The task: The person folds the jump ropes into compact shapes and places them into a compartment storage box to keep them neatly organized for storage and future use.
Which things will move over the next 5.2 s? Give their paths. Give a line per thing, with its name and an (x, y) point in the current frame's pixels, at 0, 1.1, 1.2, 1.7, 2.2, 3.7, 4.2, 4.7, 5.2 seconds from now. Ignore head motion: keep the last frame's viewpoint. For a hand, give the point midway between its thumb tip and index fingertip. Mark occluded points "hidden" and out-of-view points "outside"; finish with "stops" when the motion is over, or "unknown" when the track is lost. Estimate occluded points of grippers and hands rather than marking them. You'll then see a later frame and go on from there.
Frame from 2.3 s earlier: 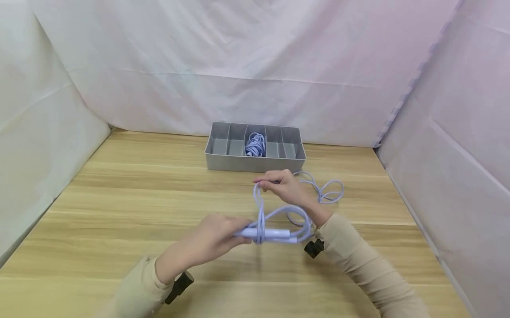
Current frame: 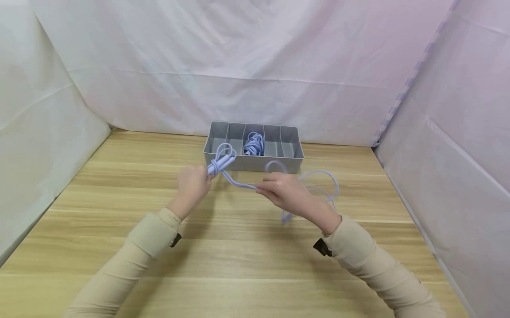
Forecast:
light blue jump rope: (218, 165) (245, 216) (248, 225) (262, 240) (259, 203) (156, 128) (176, 147) (223, 210) (254, 246)
left hand: (209, 178) (223, 218) (227, 225) (249, 244) (250, 207) (156, 139) (166, 160) (205, 213) (234, 246)
right hand: (257, 192) (259, 176) (258, 179) (259, 191) (251, 187) (258, 207) (264, 193) (270, 158) (275, 148)

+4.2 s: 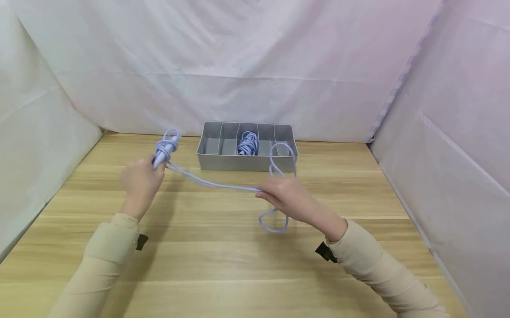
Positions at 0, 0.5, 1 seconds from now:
light blue jump rope: (166, 149) (216, 213) (247, 248)
left hand: (158, 163) (199, 215) (228, 249)
right hand: (257, 194) (262, 159) (267, 148)

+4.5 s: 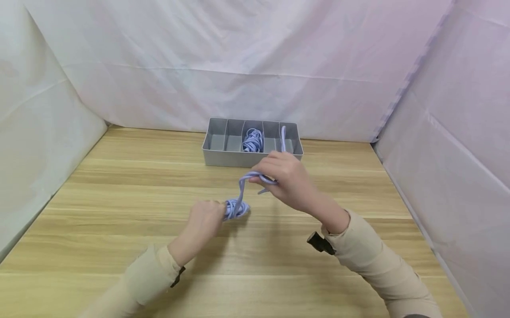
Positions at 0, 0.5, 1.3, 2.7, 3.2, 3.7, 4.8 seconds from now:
light blue jump rope: (235, 208) (256, 244) (231, 184) (181, 145) (201, 165) (233, 201) (251, 196)
left hand: (217, 215) (242, 247) (219, 193) (173, 155) (190, 174) (222, 208) (236, 200)
right hand: (250, 179) (263, 166) (253, 211) (252, 238) (269, 212) (274, 154) (248, 193)

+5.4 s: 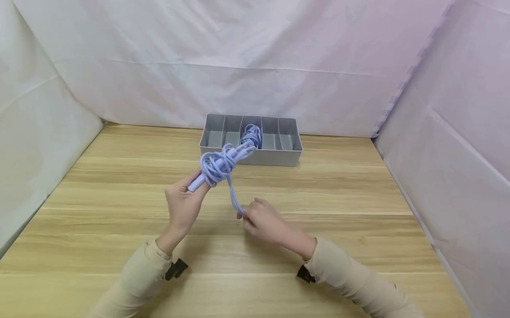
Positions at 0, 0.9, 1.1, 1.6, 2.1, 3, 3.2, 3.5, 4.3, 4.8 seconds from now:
light blue jump rope: (219, 165) (204, 158) (201, 155) (194, 164) (226, 194) (250, 230) (234, 207) (226, 188) (219, 174) (232, 176)
left hand: (208, 173) (194, 164) (189, 162) (184, 170) (214, 196) (238, 239) (225, 224) (219, 205) (211, 186) (224, 188)
right hand: (241, 221) (240, 217) (244, 219) (241, 243) (246, 186) (279, 149) (280, 161) (279, 175) (255, 210) (248, 189)

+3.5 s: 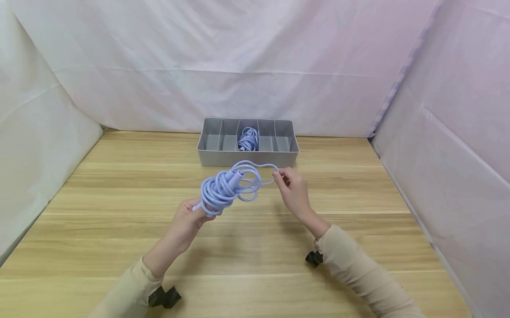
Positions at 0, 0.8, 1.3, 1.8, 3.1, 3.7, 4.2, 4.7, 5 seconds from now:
light blue jump rope: (222, 189) (215, 175) (228, 177) (227, 178) (235, 192) (231, 201) (231, 194) (228, 191) (227, 189)
left hand: (215, 206) (208, 188) (221, 189) (222, 188) (231, 193) (233, 196) (228, 197) (223, 191) (223, 191)
right hand: (275, 176) (251, 210) (243, 189) (234, 175) (233, 167) (217, 178) (225, 186) stops

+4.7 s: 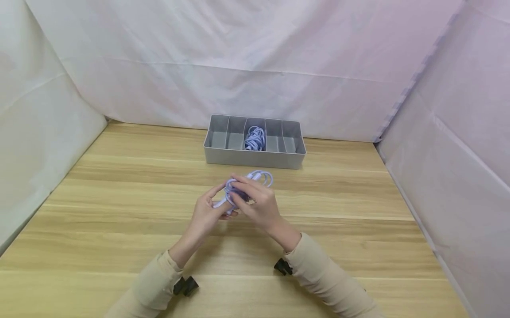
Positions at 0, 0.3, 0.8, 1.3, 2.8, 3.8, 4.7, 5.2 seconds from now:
light blue jump rope: (237, 192) (236, 190) (235, 190) (235, 189) (229, 181) (230, 185) (229, 185) (233, 189)
right hand: (232, 189) (233, 188) (236, 184) (242, 178) (237, 177) (238, 181) (239, 184) (243, 184)

